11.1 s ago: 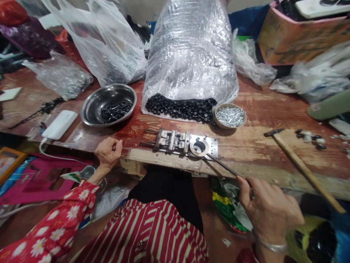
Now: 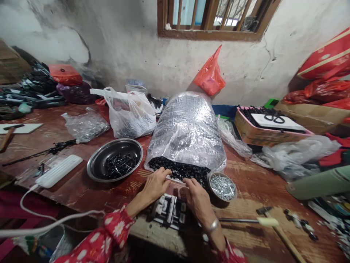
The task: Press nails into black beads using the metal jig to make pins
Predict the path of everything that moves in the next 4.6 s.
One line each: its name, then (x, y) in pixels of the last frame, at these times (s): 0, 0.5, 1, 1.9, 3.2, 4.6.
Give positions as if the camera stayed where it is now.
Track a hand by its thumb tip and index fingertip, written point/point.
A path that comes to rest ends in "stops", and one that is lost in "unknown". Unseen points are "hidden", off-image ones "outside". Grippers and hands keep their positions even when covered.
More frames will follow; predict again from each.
small black bead: hidden (171, 175) (157, 194) (161, 205) hidden hidden
small black bead: hidden (180, 176) (187, 191) (192, 201) hidden hidden
left hand: (168, 180)/(172, 175) (170, 178)/(172, 177) (159, 195)/(162, 192) (161, 207)/(162, 205) (163, 212)/(164, 213) (158, 211)/(164, 210)
right hand: (187, 187)/(182, 183) (183, 178)/(180, 177) (190, 190)/(187, 189) (194, 198)/(192, 195) (180, 215)/(180, 216) (181, 217)/(181, 213)

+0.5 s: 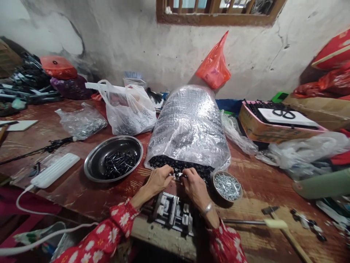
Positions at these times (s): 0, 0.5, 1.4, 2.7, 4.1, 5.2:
small black bead: (173, 174) (158, 194) (163, 206) hidden hidden hidden
small black bead: (182, 175) (189, 191) (195, 202) hidden hidden hidden
left hand: (172, 177)/(174, 176) (160, 196)/(163, 192) (162, 208)/(164, 207) (164, 214)/(165, 214) (159, 212)/(165, 211) (162, 212)/(165, 209)
right hand: (185, 177)/(182, 176) (192, 190)/(189, 188) (197, 199)/(195, 196) (183, 217)/(182, 217) (184, 219)/(183, 215) (184, 218)/(185, 211)

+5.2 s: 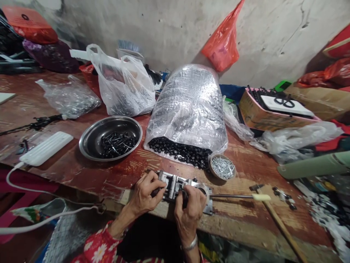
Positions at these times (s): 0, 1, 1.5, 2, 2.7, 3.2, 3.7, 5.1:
left hand: (162, 188)/(165, 186) (162, 188)/(165, 186) (163, 188)/(165, 186) (162, 188)/(165, 185) (163, 182)/(165, 180) (174, 154)/(177, 153) (170, 165)/(172, 164) (164, 178)/(167, 178)
right hand: (183, 193)/(184, 187) (193, 175)/(191, 177) (190, 186)/(188, 184) (192, 186)/(189, 183) (184, 185)/(182, 185) (182, 183)/(182, 184) (183, 183)/(182, 183) (193, 181)/(190, 182)

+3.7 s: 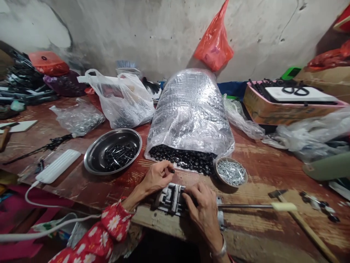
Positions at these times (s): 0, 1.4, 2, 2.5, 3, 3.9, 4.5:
small bunch of silver nails: hidden hidden hidden (232, 170) (183, 189) hidden hidden
left hand: (171, 174)/(173, 172) (165, 189)/(168, 188) (164, 189)/(168, 187) (164, 188)/(168, 186) (171, 193)/(174, 188) (163, 194)/(167, 190) (166, 200)/(168, 191)
right hand: (186, 193)/(185, 193) (195, 191)/(193, 192) (226, 171)/(224, 174) (233, 171)/(231, 172) (188, 189)/(187, 190) (184, 194)/(181, 194) (184, 202)/(180, 201)

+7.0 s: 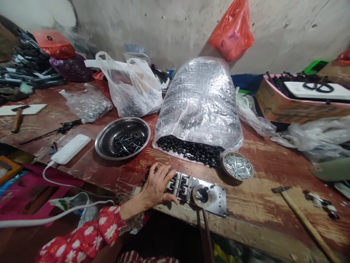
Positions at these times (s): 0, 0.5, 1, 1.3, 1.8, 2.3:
metal jig lever with cream handle: hidden hidden (230, 242) (244, 230) (261, 222) (262, 208)
left hand: (179, 204)/(175, 171) (179, 202)/(175, 171) (174, 190)/(175, 173) (171, 187)/(176, 176) stops

